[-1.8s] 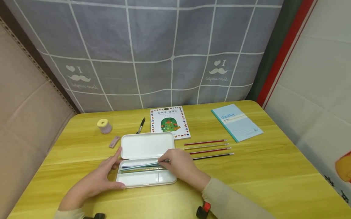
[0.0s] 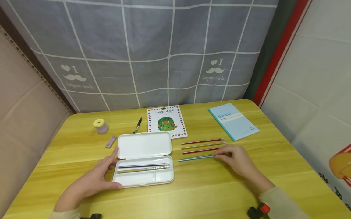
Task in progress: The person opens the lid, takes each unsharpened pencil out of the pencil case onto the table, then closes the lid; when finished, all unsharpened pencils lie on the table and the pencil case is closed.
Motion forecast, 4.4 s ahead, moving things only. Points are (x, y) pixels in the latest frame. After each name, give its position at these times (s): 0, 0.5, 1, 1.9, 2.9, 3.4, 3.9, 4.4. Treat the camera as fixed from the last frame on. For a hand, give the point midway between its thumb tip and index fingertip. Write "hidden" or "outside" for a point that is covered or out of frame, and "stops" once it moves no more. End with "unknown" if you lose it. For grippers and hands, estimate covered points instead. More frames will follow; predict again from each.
right hand: (215, 157) (219, 159) (219, 160) (210, 147) (159, 165) (155, 167) stops

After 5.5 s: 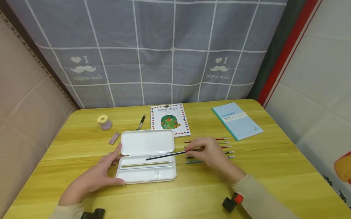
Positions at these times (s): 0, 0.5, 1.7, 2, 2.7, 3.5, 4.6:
dark blue striped pencil: (172, 155) (191, 153) (211, 164) stops
right hand: (185, 153) (204, 153) (221, 165) (220, 164) (196, 151) (162, 163) (161, 164)

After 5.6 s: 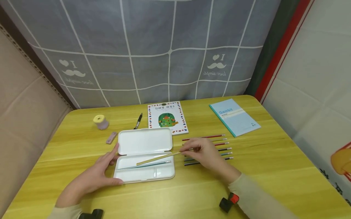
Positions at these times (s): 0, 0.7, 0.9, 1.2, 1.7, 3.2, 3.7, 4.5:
yellow striped pencil: (162, 157) (201, 155) (206, 158) (209, 163) (210, 168) stops
right hand: (180, 153) (217, 155) (223, 156) (224, 161) (225, 166) (210, 157) (184, 152) (160, 163)

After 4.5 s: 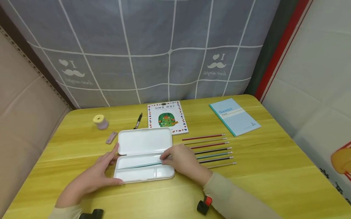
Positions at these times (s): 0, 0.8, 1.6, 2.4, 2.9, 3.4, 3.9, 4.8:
teal striped pencil: (145, 165) (147, 159) (188, 135) (204, 131) stops
right hand: (160, 163) (162, 154) (204, 131) (217, 129) (217, 130) (216, 129) (199, 125) (164, 134)

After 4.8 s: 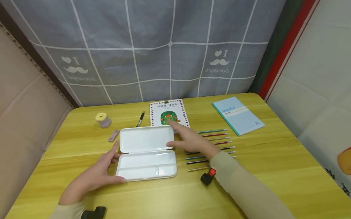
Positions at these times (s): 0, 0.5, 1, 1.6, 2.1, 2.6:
white hinged pencil case: (147, 153) (146, 156) (145, 164) stops
right hand: (167, 133) (168, 145) (168, 168) (168, 179) stops

